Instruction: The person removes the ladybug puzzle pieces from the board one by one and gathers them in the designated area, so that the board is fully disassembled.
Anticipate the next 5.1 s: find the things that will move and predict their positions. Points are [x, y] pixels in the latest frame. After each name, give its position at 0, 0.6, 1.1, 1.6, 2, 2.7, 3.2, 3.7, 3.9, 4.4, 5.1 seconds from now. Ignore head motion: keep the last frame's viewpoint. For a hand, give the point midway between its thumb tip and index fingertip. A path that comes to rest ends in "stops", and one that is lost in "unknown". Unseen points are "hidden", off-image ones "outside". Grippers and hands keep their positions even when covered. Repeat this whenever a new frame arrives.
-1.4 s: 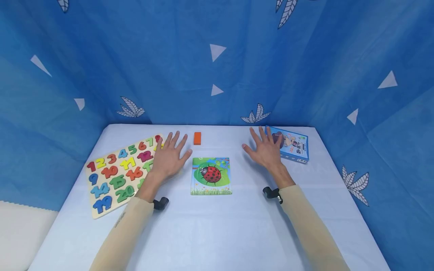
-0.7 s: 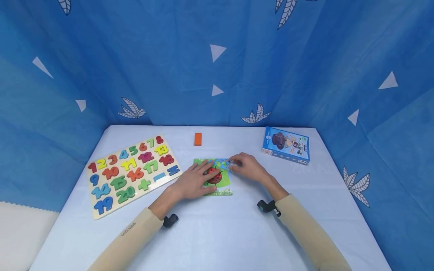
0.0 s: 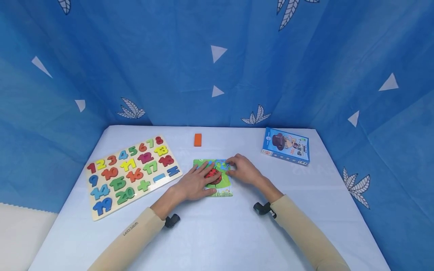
blue and green corner puzzle piece: [223, 165] [223, 165] [223, 165] [223, 165] [223, 165] [223, 164] [224, 165] [225, 164] [229, 164] [247, 164] [257, 164]
right hand: [226, 169] [225, 169] [225, 169] [225, 168] [226, 165] [226, 164] [227, 163] [229, 162] [234, 161] [252, 161] [262, 161]

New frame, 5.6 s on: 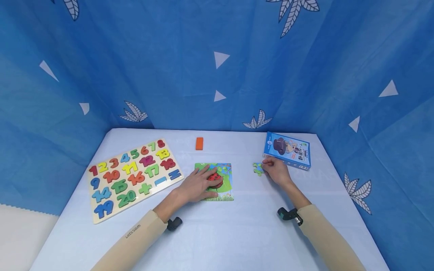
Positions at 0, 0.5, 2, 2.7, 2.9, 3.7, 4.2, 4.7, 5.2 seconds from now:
right hand: [263, 165] [264, 165] [263, 165] [263, 164] [258, 163] [230, 169] [221, 173] stops

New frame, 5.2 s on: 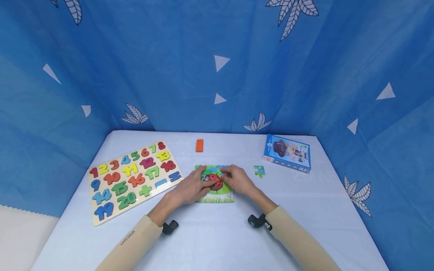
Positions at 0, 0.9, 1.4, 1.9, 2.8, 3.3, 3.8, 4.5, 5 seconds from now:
blue, green and red edge puzzle piece: [214, 172] [214, 171] [214, 171] [215, 172] [214, 171] [214, 171] [214, 170] [230, 167] [243, 169]
right hand: [220, 175] [220, 174] [220, 174] [220, 173] [220, 174] [219, 174] [219, 173] [236, 165] [247, 165]

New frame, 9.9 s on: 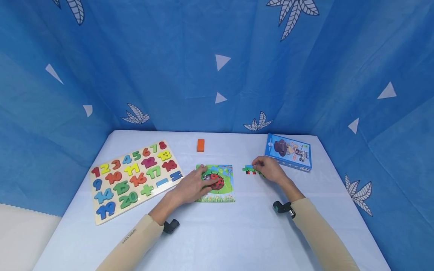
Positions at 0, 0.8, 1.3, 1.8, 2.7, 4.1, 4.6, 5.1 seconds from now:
green corner puzzle piece with ladybug eyes: [202, 169] [202, 169] [202, 169] [202, 169] [204, 170] [205, 170] [215, 167] [231, 166]
right hand: [253, 167] [249, 166] [230, 169] [211, 174] [207, 175] [209, 168] [217, 163] [232, 161]

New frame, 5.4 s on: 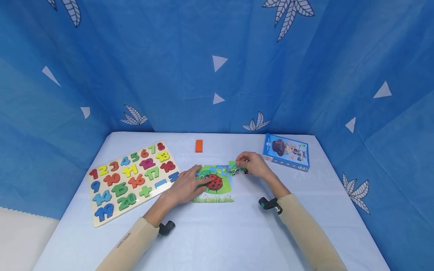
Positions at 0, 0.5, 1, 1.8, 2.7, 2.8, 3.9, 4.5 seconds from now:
right hand: [236, 163] [239, 165] [238, 166] [238, 167] [239, 167] [239, 167] [234, 164] [227, 182]

